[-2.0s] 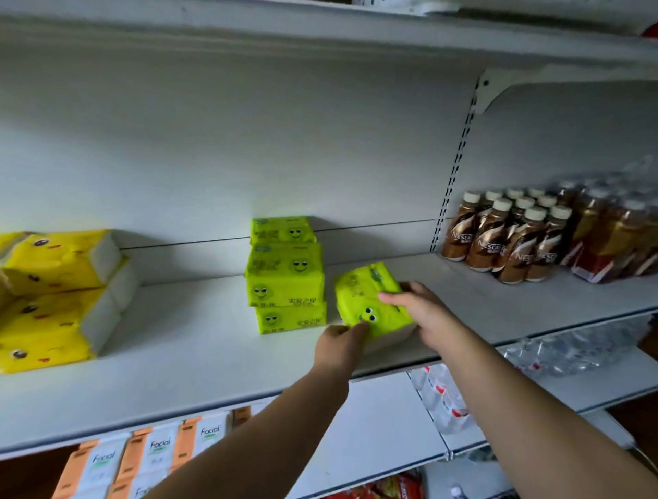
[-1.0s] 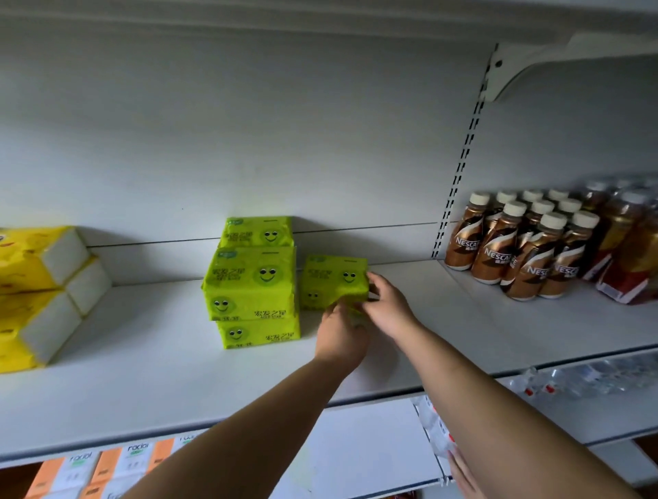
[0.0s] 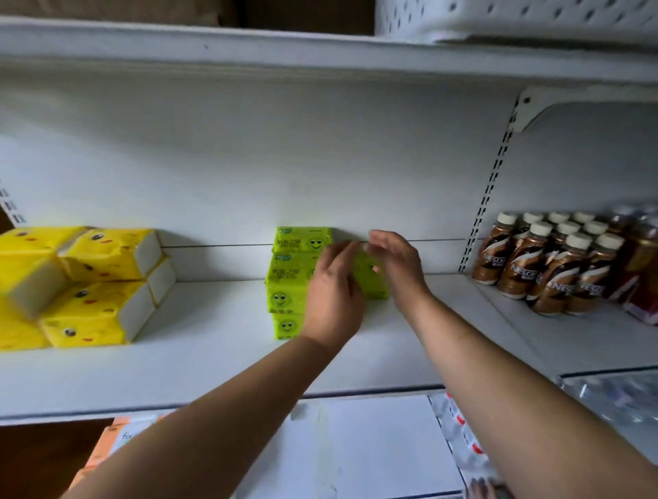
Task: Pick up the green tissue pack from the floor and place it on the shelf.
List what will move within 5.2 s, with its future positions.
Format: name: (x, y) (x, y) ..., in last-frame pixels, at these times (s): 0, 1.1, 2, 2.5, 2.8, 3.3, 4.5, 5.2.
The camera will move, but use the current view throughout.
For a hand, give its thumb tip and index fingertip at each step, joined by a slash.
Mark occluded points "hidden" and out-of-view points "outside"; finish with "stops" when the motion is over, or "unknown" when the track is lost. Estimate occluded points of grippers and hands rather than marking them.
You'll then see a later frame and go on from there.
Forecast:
green tissue pack: hidden hidden outside outside outside outside (372, 302) (370, 322)
left hand: (345, 282)/(354, 246) (256, 428)/(256, 397) outside outside outside (194, 464)/(186, 454) (355, 331)/(350, 320) (336, 435)/(335, 404)
right hand: (365, 247)/(367, 232) (345, 414)/(347, 394) outside outside outside (271, 476)/(298, 484) (379, 306)/(399, 319) (381, 415)/(384, 410)

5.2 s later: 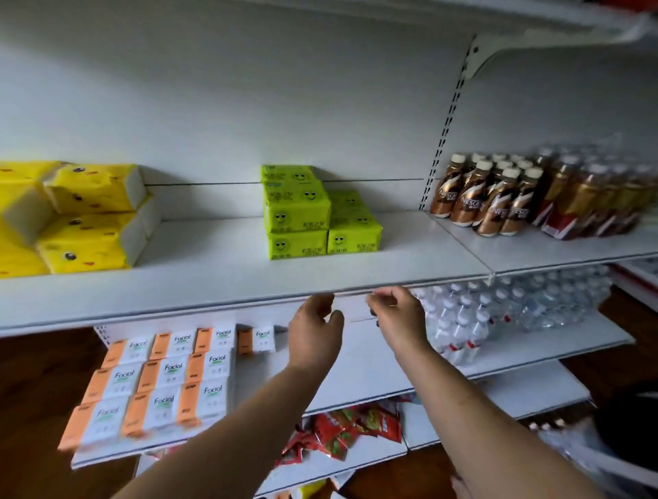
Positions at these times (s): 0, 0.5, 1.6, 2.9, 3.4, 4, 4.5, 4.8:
green tissue pack: outside outside outside (271, 301) (373, 209) (359, 194) (342, 183) (337, 183)
left hand: (333, 310)/(330, 293) outside outside (210, 284)/(217, 304) (361, 210)/(356, 212) (367, 202)/(339, 194) (364, 188)/(331, 172) (361, 191)/(332, 173)
right hand: (366, 299)/(368, 296) outside outside (299, 314)/(301, 296) (396, 220)/(400, 199) (375, 199)/(375, 196) (360, 195)/(357, 183) (354, 194)/(351, 180)

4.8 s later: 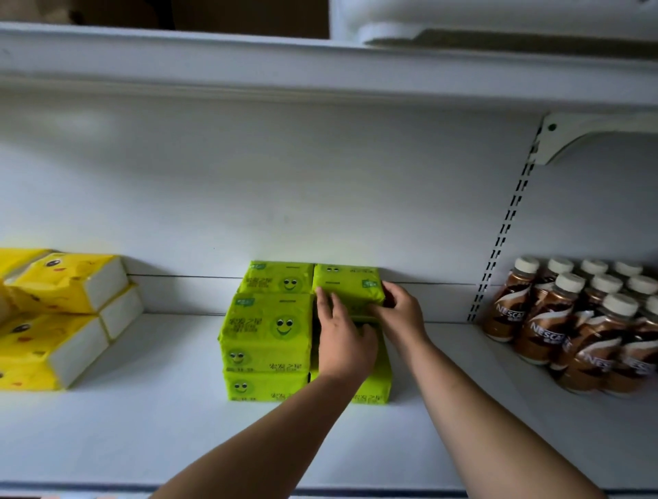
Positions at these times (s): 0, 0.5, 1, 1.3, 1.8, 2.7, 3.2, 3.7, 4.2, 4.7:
green tissue pack: outside outside outside outside outside outside outside outside (369, 343) (353, 335)
left hand: (365, 318)/(330, 285) (361, 371)/(346, 319) outside outside outside outside outside outside (337, 356)/(327, 348) (317, 350)/(316, 331)
right hand: (364, 310)/(364, 287) (401, 350)/(400, 330) outside outside outside outside outside outside (389, 351)/(394, 349) (370, 327)/(378, 342)

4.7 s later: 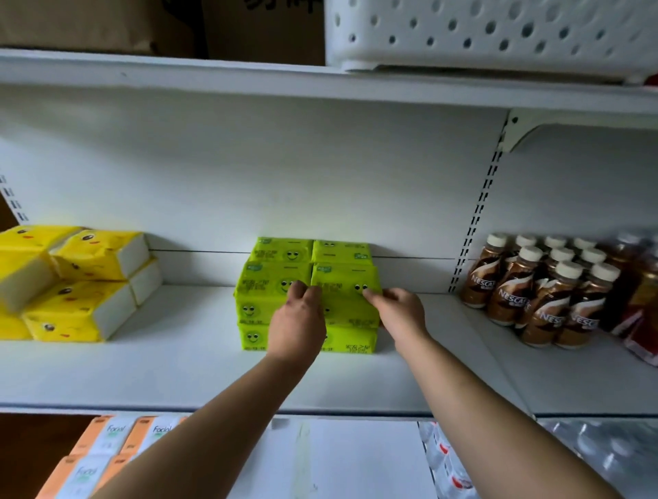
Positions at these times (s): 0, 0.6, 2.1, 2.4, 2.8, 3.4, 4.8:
green tissue pack: outside outside outside outside (393, 484) (354, 391) (398, 290)
left hand: (316, 303)/(315, 289) (316, 460)/(323, 447) outside outside (351, 479)/(347, 452) (322, 397)/(322, 362) (428, 351)/(389, 314)
right hand: (360, 288)/(367, 300) (382, 453)/(388, 442) outside outside (418, 497)/(428, 487) (381, 394)/(386, 391) (410, 307)/(417, 291)

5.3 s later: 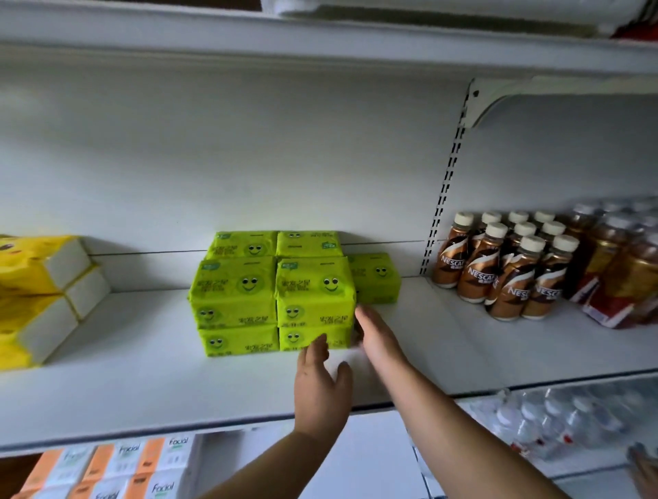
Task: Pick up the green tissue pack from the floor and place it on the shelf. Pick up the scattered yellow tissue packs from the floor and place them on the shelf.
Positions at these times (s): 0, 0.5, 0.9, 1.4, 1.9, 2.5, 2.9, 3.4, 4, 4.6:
left hand: (344, 362)/(326, 337) (308, 376)/(283, 330) outside/(198, 452) outside outside outside outside outside outside outside
right hand: (351, 303)/(342, 304) (360, 306)/(356, 309) (274, 461)/(260, 469) outside outside outside outside outside outside outside

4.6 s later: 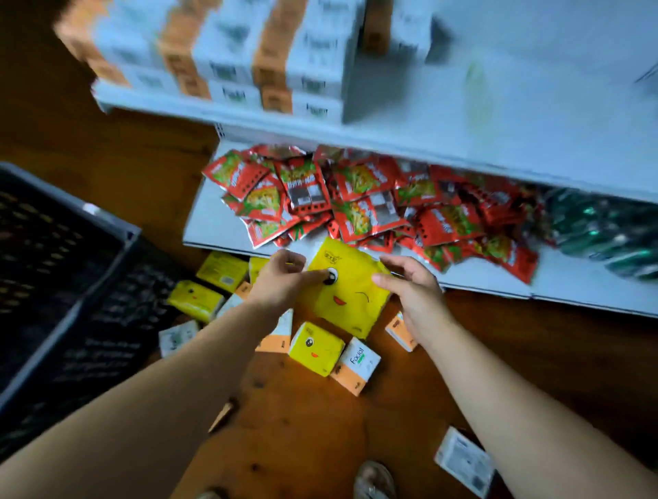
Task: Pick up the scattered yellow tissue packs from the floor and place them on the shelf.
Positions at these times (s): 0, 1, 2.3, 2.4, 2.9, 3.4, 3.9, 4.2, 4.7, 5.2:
yellow tissue pack: (317, 349) (317, 349) (317, 349) (317, 349) (317, 349) (317, 349) (309, 335) (263, 152) hidden hidden

